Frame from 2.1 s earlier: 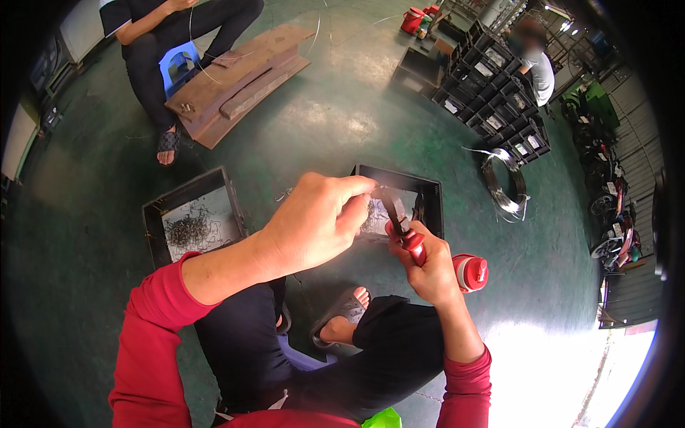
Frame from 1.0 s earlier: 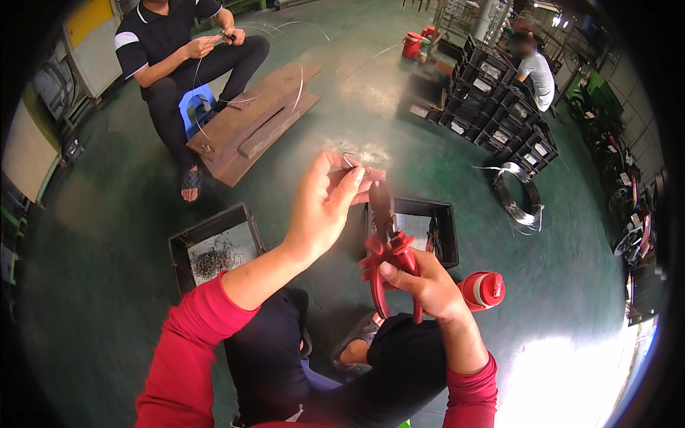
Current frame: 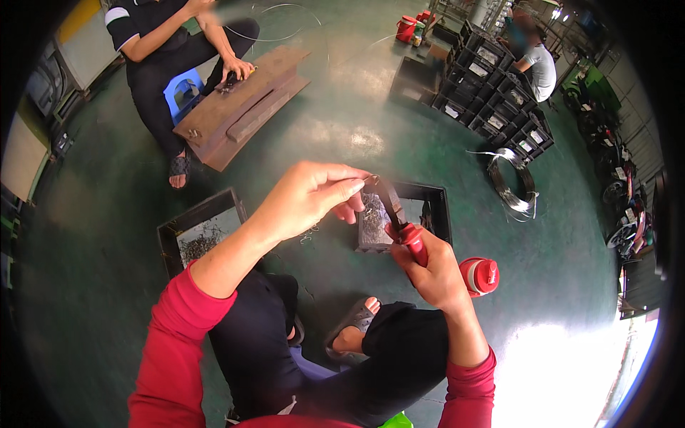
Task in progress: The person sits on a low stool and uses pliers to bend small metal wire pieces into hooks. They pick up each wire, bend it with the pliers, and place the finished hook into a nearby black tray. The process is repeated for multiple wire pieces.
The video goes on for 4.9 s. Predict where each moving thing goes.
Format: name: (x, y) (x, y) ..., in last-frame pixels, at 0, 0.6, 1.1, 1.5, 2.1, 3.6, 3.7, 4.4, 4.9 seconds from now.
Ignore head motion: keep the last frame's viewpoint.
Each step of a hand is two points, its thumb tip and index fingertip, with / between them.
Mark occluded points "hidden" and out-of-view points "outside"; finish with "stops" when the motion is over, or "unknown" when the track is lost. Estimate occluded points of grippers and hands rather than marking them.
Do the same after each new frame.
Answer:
red-handled pliers: (404, 227) (403, 227) (406, 226) (400, 234) (403, 224) (405, 217) (399, 210) (400, 229) (401, 231)
small bent wire hook: (370, 179) (374, 178) (379, 175) (326, 240) (324, 250) (313, 190) (325, 177) (363, 173) (363, 180)
left hand: (355, 178)/(372, 179) (359, 188)/(374, 185) (364, 183)/(382, 179) (323, 237)/(320, 237) (308, 246)/(308, 243) (308, 191)/(311, 194) (318, 179)/(321, 182) (355, 176)/(374, 172) (356, 182)/(371, 178)
right hand: (396, 252)/(394, 234) (394, 245)/(392, 231) (395, 240)/(394, 225) (399, 250)/(398, 236) (393, 233)/(394, 229) (397, 228)/(397, 219) (395, 226)/(393, 212) (393, 257)/(387, 241) (394, 254)/(393, 240)

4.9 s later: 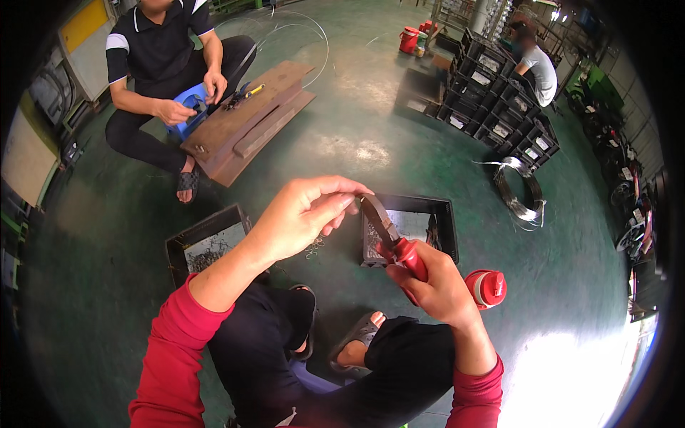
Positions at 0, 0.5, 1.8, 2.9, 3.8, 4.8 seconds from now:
small bent wire hook: (361, 197) (374, 208) (366, 201) (362, 173) (365, 195) (370, 185)
left hand: (351, 200)/(367, 195) (381, 235)/(380, 204) (353, 203)/(363, 194) (349, 174)/(351, 168) (352, 199)/(369, 196) (357, 193)/(365, 189)
right hand: (393, 270)/(392, 256) (395, 263)/(395, 249) (396, 266)/(388, 246) (383, 265)/(371, 243) (396, 261)/(392, 246) (389, 259)/(385, 242)

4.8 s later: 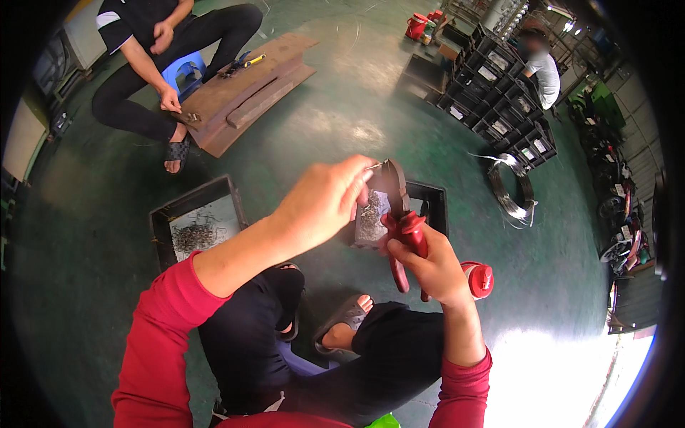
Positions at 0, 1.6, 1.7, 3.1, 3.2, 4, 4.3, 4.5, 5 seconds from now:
red-handled pliers: (404, 221) (410, 223) (410, 223) (406, 222) (401, 221) (466, 207) (443, 210) (427, 211) (419, 221)
small bent wire hook: (378, 166) (387, 173) (387, 173) (376, 170) (377, 171) (332, 212) (319, 247) stops
left hand: (368, 173)/(374, 169) (375, 187)/(374, 216) (376, 187)/(374, 216) (370, 176)/(371, 193) (369, 172)/(369, 189) (325, 215)/(325, 212) (315, 249)/(313, 247) (307, 240)/(307, 238) (315, 248)/(312, 243)
right hand: (392, 244)/(388, 226) (401, 238)/(406, 222) (401, 237)/(407, 221) (402, 237)/(409, 205) (404, 239)/(410, 208) (462, 219)/(454, 188) (437, 219)/(435, 198) (426, 217)/(420, 202) (417, 226)/(411, 216)

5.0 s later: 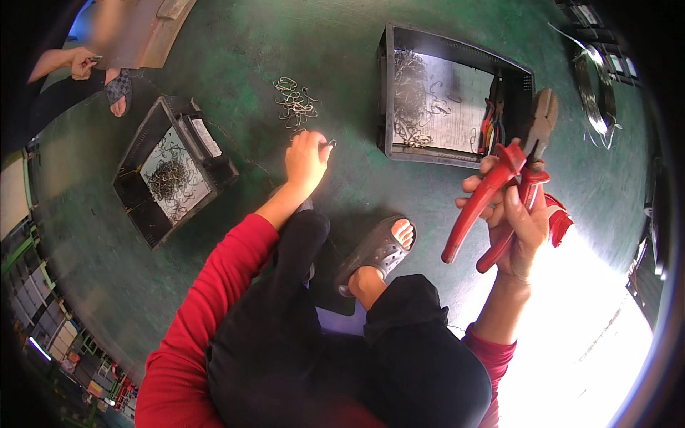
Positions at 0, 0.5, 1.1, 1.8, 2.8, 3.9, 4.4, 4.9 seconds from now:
red-handled pliers: (519, 174) (515, 177) (506, 177) (495, 182) (542, 398) outside outside (456, 381)
left hand: (328, 147)/(322, 142) (396, 116)/(394, 108) (303, 86)/(296, 79) (304, 105)/(298, 103) unknown
right hand: (515, 190)/(502, 149) (505, 195)/(503, 156) (494, 192)/(494, 158) (485, 197)/(487, 160) outside/(496, 374) outside outside/(441, 403) (417, 409)/(435, 353)

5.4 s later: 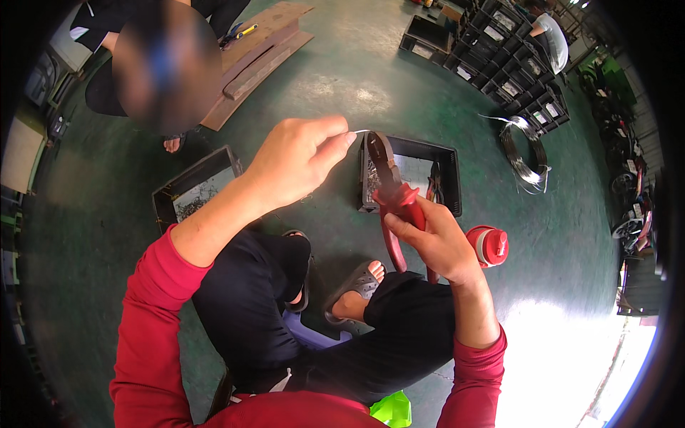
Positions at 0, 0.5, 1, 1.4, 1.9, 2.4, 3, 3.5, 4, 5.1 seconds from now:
red-handled pliers: (396, 197) (403, 197) (408, 194) (402, 205) (397, 194) (396, 194) (401, 191) (407, 183) (411, 183) (520, 182)
small bent wire hook: (360, 132) (364, 135) (361, 135) (368, 136) (365, 131) (369, 139) (374, 138) (380, 130) (386, 125) hidden
left hand: (347, 136)/(328, 149) (358, 138)/(337, 167) (348, 131)/(352, 147) (343, 148)/(360, 134) (348, 121)/(353, 125) (356, 130)/(363, 135) (362, 126)/(361, 149) (362, 115)/(379, 146) (367, 99)/(386, 137) (381, 129)/(378, 143)
right hand: (389, 219)/(386, 205) (394, 216)/(393, 198) (399, 212)/(401, 194) (396, 221)/(386, 220) (387, 212)/(380, 198) (385, 210)/(379, 197) (386, 205)/(384, 195) (394, 195)/(397, 181) (391, 192)/(398, 182) (506, 184)/(501, 174)

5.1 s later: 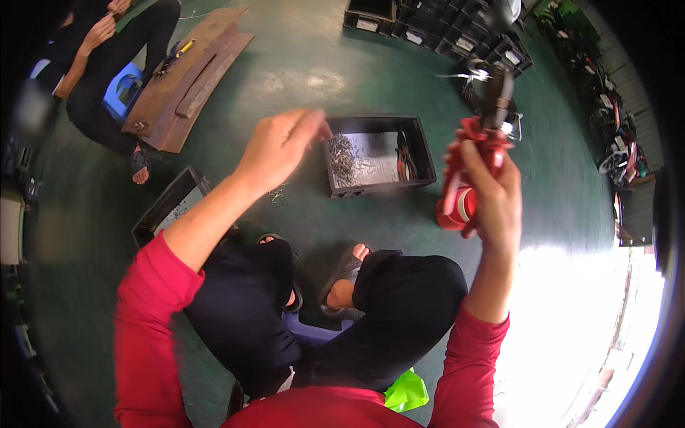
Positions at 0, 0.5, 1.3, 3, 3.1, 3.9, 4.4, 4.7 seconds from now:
red-handled pliers: (482, 139) (477, 222) (449, 238) (453, 224) (451, 223) (443, 118) (370, 134) (369, 150)
pliers with black and orange-red handles: (405, 158) (405, 158) (405, 158) (419, 108) (416, 101) (212, 200) (196, 196) (213, 177)
small bent wire hook: hidden hidden (447, 216) hidden hidden (409, 88) (334, 95) (331, 117)
left hand: (318, 118)/(322, 132) (382, 176)/(380, 174) (402, 163)/(392, 150) (412, 121)/(411, 111) (408, 108)/(409, 95) (237, 136)/(275, 144) (221, 193)/(236, 173) (219, 189)/(242, 173)
right hand: (465, 144)/(459, 134) (468, 223)/(466, 220) (441, 237)/(441, 236) (441, 225)/(439, 220) (445, 221)/(443, 215) (438, 124)/(429, 105) (361, 153)/(356, 134) (356, 166)/(361, 151)

